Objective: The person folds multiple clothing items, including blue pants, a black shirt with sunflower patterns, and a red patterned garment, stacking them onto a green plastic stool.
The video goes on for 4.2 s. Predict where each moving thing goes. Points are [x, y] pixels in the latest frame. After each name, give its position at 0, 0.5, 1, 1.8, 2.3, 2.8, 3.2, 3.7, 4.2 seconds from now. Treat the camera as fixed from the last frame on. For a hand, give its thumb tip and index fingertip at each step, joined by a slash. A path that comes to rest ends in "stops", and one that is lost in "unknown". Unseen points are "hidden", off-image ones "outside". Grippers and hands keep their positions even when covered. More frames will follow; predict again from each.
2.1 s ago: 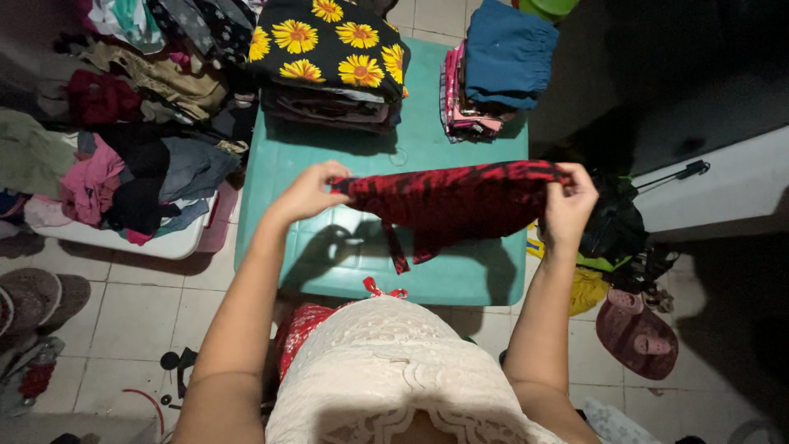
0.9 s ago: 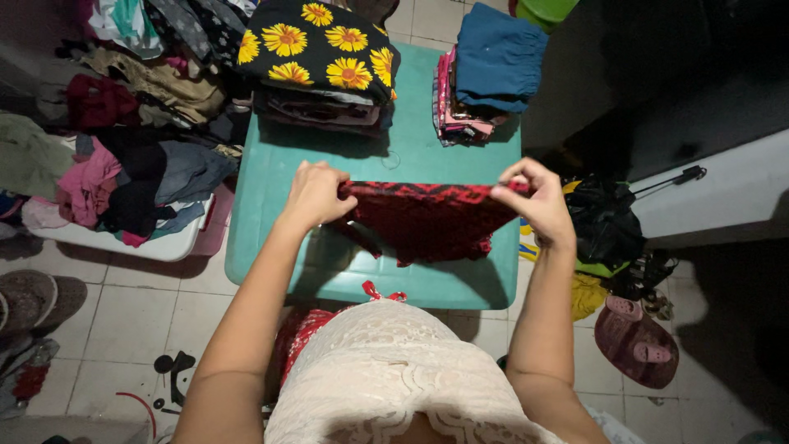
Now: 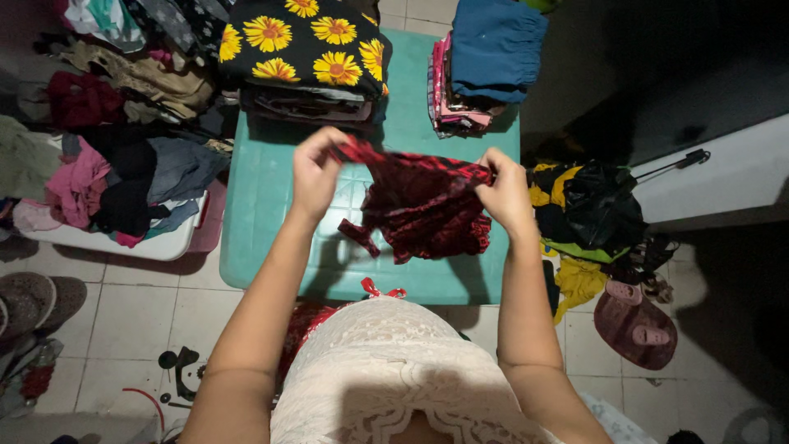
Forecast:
red and black patterned garment: [425, 203] [436, 227] [439, 223] [417, 223] [386, 215] [383, 225] [424, 222] [409, 190] [377, 205]
left hand: [352, 157]/[358, 156] [411, 221]/[403, 208] [393, 204]/[393, 208] [418, 205]/[400, 197] [354, 186]/[363, 182] [368, 209]/[397, 211] [406, 310]/[435, 300] [360, 192]/[378, 199] [265, 162]/[286, 160]
right hand: [478, 175]/[488, 172] [469, 164]/[460, 165] [496, 210]/[483, 210] [418, 221]/[421, 205] [425, 229]/[427, 219] [417, 205]/[406, 196] [455, 167]/[453, 162] [469, 151]/[475, 132] [494, 180]/[483, 164]

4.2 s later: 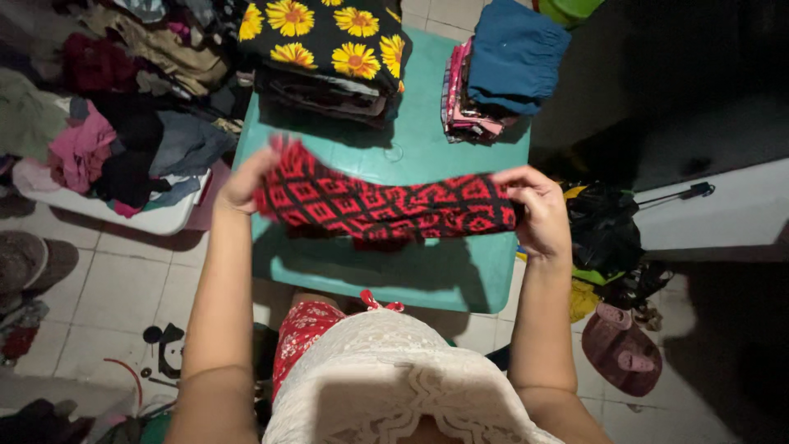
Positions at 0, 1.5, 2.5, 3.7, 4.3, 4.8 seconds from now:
red and black patterned garment: [388, 207] [372, 207] [342, 203] [368, 187] [389, 173] [372, 147]
left hand: [281, 154]/[302, 154] [371, 236]/[385, 222] [270, 153]/[282, 161] [280, 148]/[272, 139] [351, 185]/[358, 191] [242, 113]/[257, 108]
right hand: [509, 193]/[500, 176] [386, 188]/[388, 155] [430, 198]/[428, 185] [467, 193]/[471, 184] [433, 141]/[429, 109] [509, 134]/[495, 123]

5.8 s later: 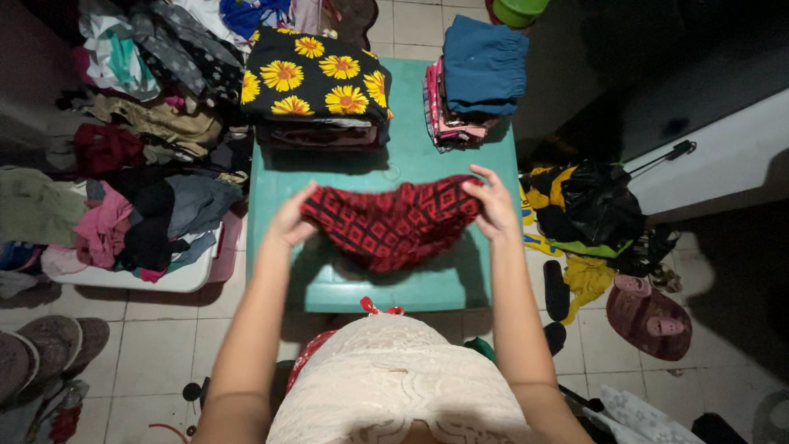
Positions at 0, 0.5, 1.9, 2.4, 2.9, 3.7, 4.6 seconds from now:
red and black patterned garment: [392, 223] [390, 163] [375, 264] [385, 239] [385, 243] [387, 238] [392, 237]
left hand: [311, 181]/[328, 189] [266, 136]/[293, 130] unknown
right hand: [467, 184]/[472, 165] [516, 148]/[519, 130] [385, 236]/[372, 240] [415, 211]/[400, 212] [418, 214]/[402, 214] [427, 224]/[410, 223] [433, 208]/[413, 207]

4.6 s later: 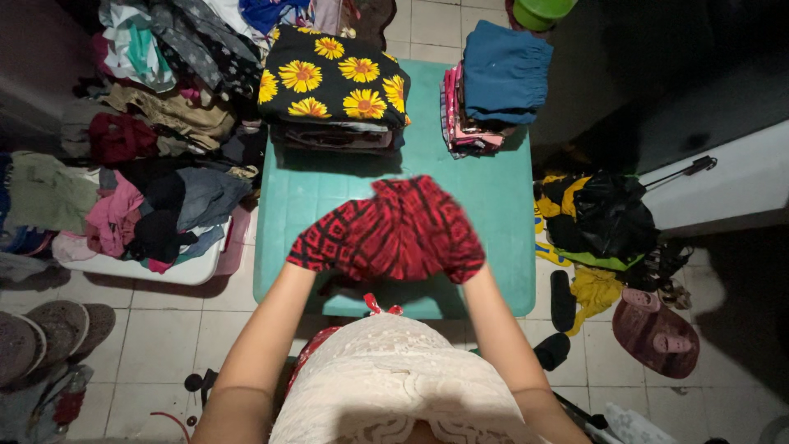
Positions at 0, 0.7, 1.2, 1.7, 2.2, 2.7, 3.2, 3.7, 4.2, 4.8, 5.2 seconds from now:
red and black patterned garment: [394, 232] [398, 214] [392, 217] [386, 237] [376, 254] [388, 256] [396, 259] [397, 244] [379, 235] [416, 199] [416, 166]
right hand: [437, 204]/[417, 202] [444, 201]/[421, 196] [450, 201]/[425, 196] [444, 211]/[418, 207] [397, 239]/[384, 226] [436, 232]/[418, 223] [405, 243]/[384, 237] [433, 221]/[405, 218] [503, 205]/[461, 196] [554, 168]/[539, 163] [580, 148]/[572, 138]

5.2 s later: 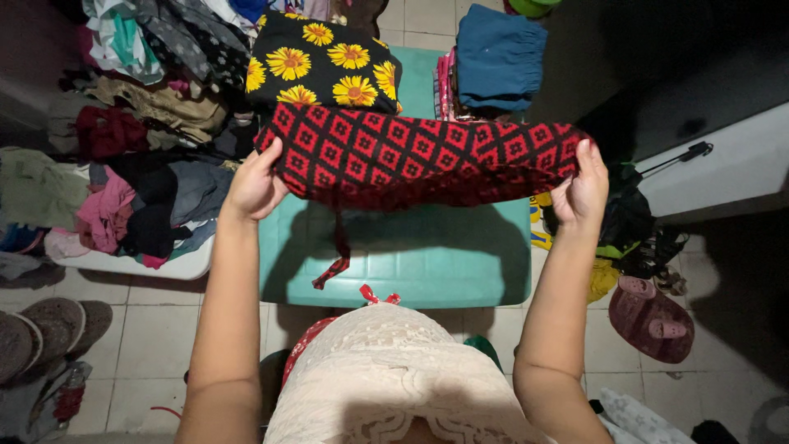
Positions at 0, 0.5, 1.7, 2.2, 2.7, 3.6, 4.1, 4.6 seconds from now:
red and black patterned garment: [417, 160] [356, 164] [404, 217] [402, 194] [404, 198] [406, 243] [396, 229] [401, 215]
left hand: [276, 139]/[297, 125] [332, 132]/[363, 116] [404, 196]/[333, 130] [304, 166]/[310, 146] [293, 166]/[287, 155] [327, 256]/[329, 249] [351, 243]/[357, 247] [319, 192]/[329, 191]
right hand: [582, 142]/[574, 133] [402, 213]/[407, 176] [432, 182]/[440, 187] [513, 194]/[511, 175] [532, 200]/[532, 183] [499, 274]/[504, 271] [435, 250]/[432, 249] [482, 204]/[474, 202]

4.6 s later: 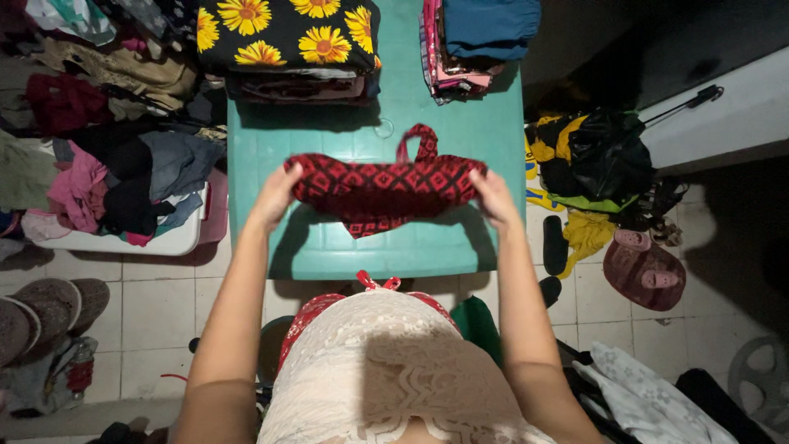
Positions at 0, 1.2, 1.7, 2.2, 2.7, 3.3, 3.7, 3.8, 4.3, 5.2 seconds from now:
red and black patterned garment: [387, 187] [401, 172] [375, 157] [382, 165] [389, 162] [421, 174] [417, 143] [424, 130] [406, 202] [413, 177]
left hand: [298, 167]/[309, 165] [259, 138]/[266, 123] [397, 181]/[397, 153] [411, 192]/[398, 179] [417, 208]/[412, 185] [359, 165]/[355, 141] [367, 117]/[369, 103] [370, 116]/[375, 99] [363, 247]/[369, 236] [403, 172]/[375, 167]
right hand: [472, 173]/[464, 170] [552, 160]/[563, 123] [390, 195]/[398, 164] [392, 193]/[398, 178] [410, 179]/[409, 166] [481, 148]/[508, 125] [486, 128]/[483, 108] [493, 124]/[488, 105] [434, 255]/[428, 243] [425, 176]/[453, 160]

